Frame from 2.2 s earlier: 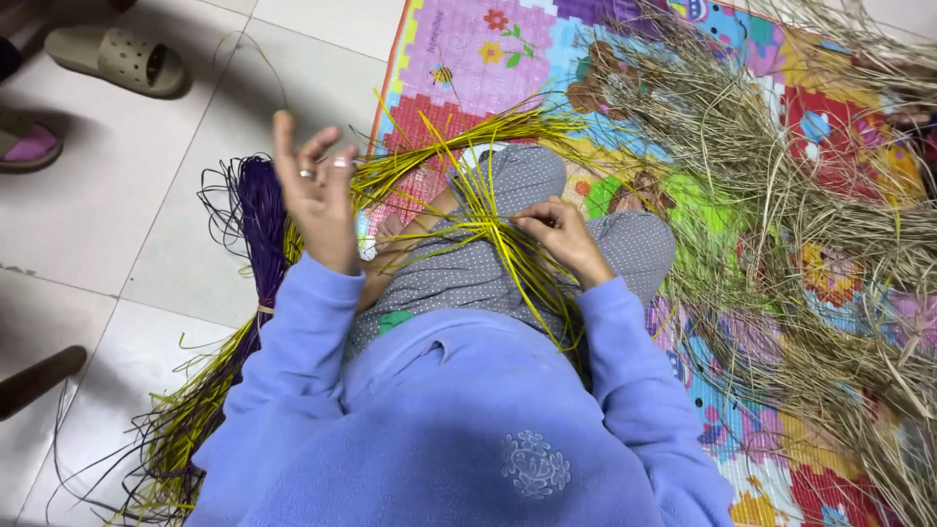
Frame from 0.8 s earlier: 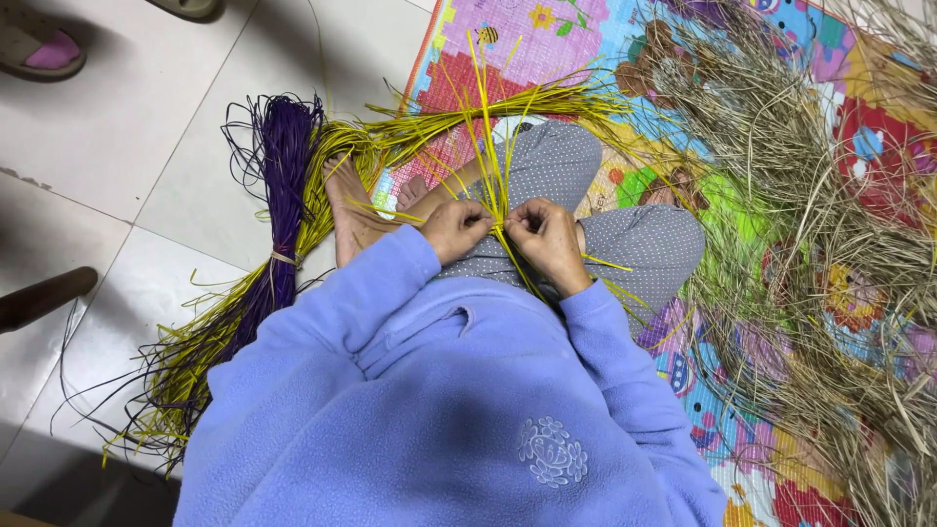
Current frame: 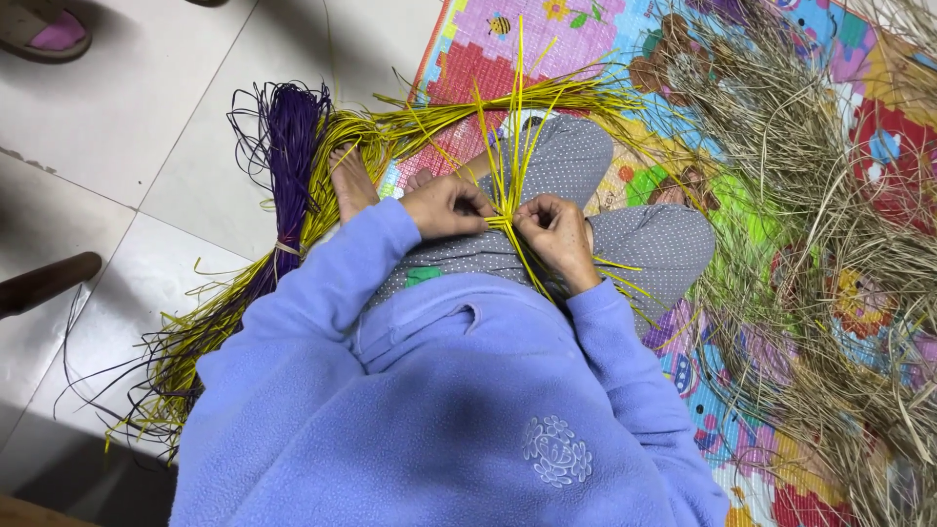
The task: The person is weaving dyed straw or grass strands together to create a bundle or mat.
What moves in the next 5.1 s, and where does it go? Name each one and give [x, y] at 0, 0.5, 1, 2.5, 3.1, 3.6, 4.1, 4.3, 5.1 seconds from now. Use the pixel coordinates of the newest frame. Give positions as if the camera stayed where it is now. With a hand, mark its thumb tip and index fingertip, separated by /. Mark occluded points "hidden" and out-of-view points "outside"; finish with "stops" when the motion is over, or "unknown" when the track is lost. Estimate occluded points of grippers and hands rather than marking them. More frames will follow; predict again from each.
yellow straw weaving with radiating strands: [504, 221] [502, 225] [503, 224] [509, 223] [541, 247] [524, 235] [521, 217] [517, 217] [515, 224]
left hand: [480, 233]/[486, 221] [495, 201]/[491, 199] [485, 190]/[487, 206] [438, 158]/[448, 140] [529, 251]/[533, 250] [507, 245]/[511, 241] [511, 223]/[509, 221] [507, 220]/[501, 219] [509, 226]/[505, 226]
right hand: [520, 223]/[517, 219] [519, 228]/[516, 223] [517, 226]/[516, 221] [546, 211]/[547, 211] [578, 237]/[566, 238] [701, 233]/[702, 229] [539, 220]/[534, 202] [529, 222]/[527, 219] [529, 232]/[524, 229]

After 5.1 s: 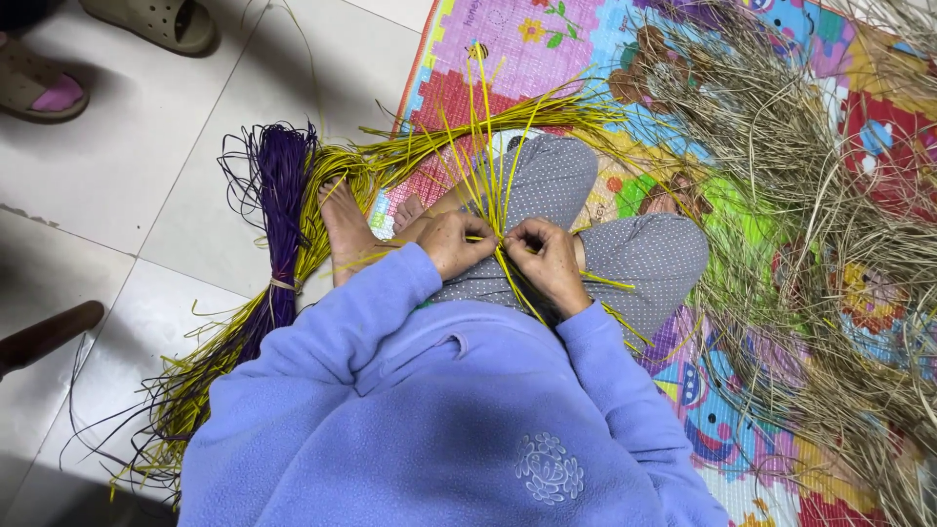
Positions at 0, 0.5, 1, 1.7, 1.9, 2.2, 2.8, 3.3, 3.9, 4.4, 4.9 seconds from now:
right hand: [513, 246]/[508, 245] [518, 234]/[515, 229] [516, 231]/[510, 230] [499, 268]/[501, 269] [526, 257]/[532, 270] [512, 258]/[520, 255] [520, 239]/[519, 241] [524, 256]/[532, 259] [739, 236]/[628, 259] [513, 249]/[513, 237] [505, 257]/[513, 245]

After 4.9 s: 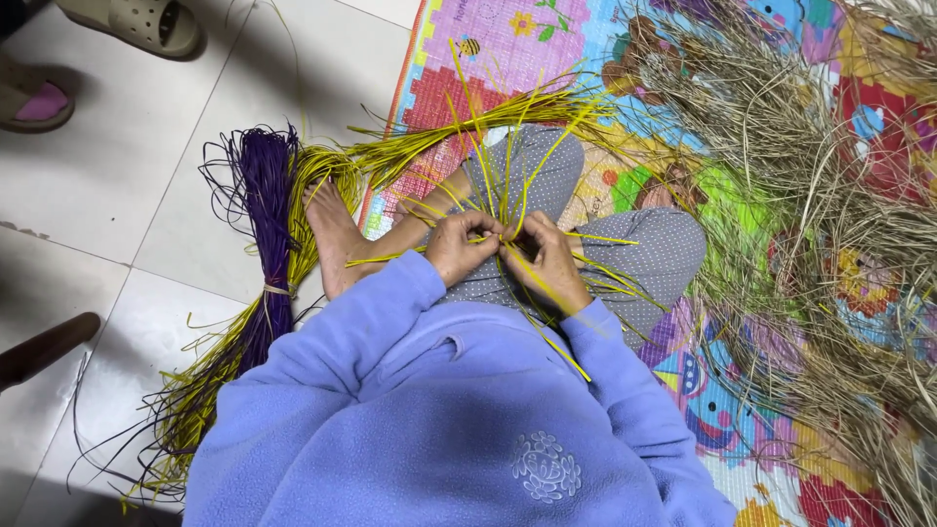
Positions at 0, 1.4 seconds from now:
left hand: [494, 243]/[499, 236] [471, 235]/[475, 231]

